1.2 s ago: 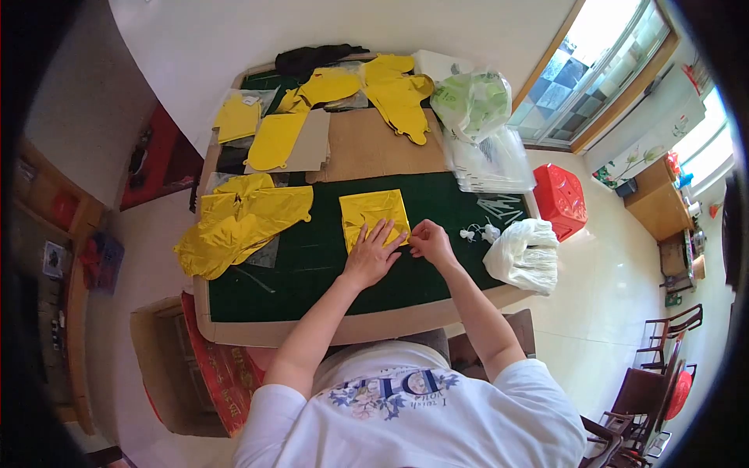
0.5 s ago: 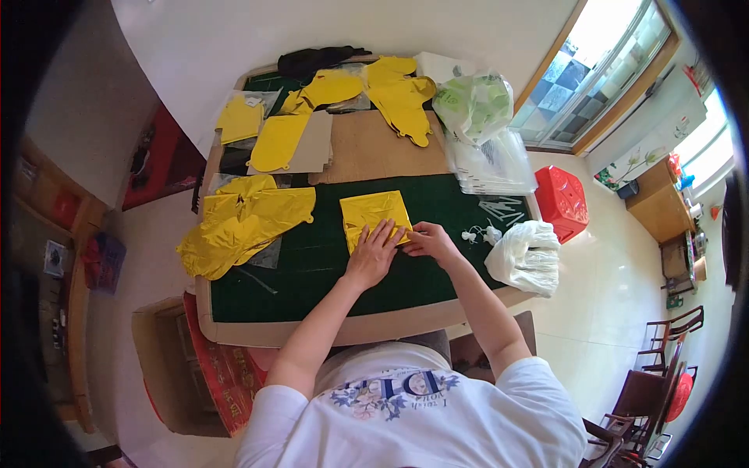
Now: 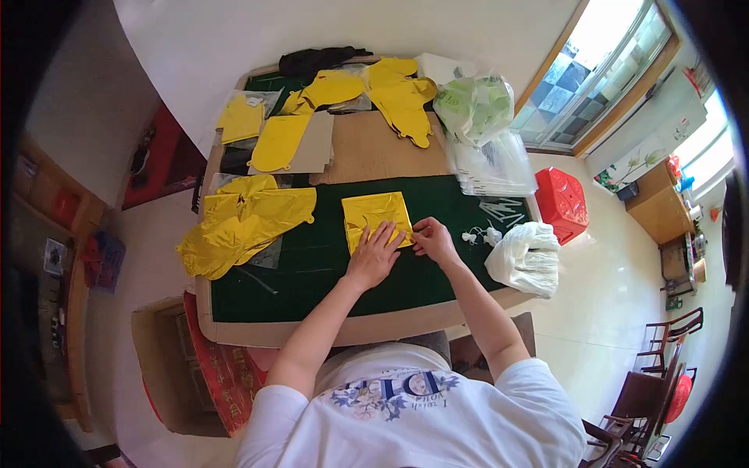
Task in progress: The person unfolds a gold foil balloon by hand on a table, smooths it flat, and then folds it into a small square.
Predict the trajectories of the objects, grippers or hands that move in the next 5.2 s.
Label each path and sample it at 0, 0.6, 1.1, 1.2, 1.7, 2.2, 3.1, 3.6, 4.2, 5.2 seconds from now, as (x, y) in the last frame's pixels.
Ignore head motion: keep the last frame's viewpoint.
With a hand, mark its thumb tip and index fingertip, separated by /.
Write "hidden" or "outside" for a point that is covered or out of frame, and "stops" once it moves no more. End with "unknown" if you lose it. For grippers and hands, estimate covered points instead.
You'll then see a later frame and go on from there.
left hand: (398, 254)/(403, 232) (398, 253)/(403, 233) (397, 253)/(402, 233) (397, 253)/(401, 232) (395, 250)/(399, 230) (393, 250)/(397, 231) (391, 242)/(388, 220) (370, 226)/(357, 204) (333, 229)/(327, 216) (347, 212)/(338, 194)
right hand: (412, 234)/(413, 231) (412, 239)/(416, 240) (418, 248)/(414, 237) (417, 247)/(412, 237) (411, 247)/(406, 237) (422, 246)/(413, 238) (403, 227)/(398, 213) unknown

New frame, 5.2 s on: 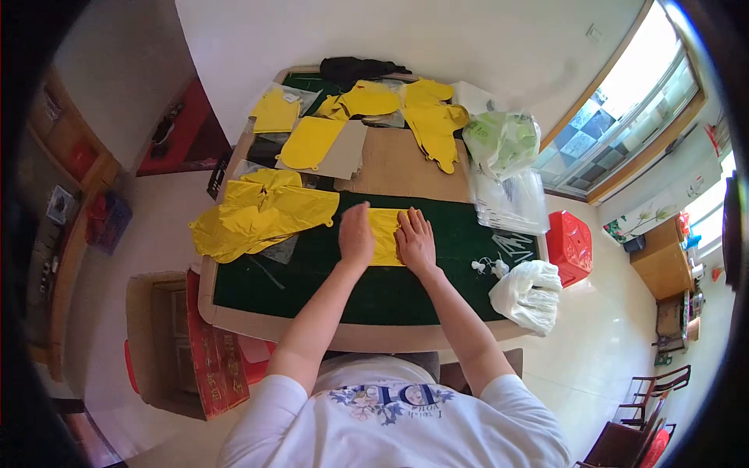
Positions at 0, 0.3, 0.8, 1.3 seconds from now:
left hand: (367, 222)/(361, 203) (387, 235)/(372, 211) (379, 235)/(362, 209) (378, 234)/(362, 208)

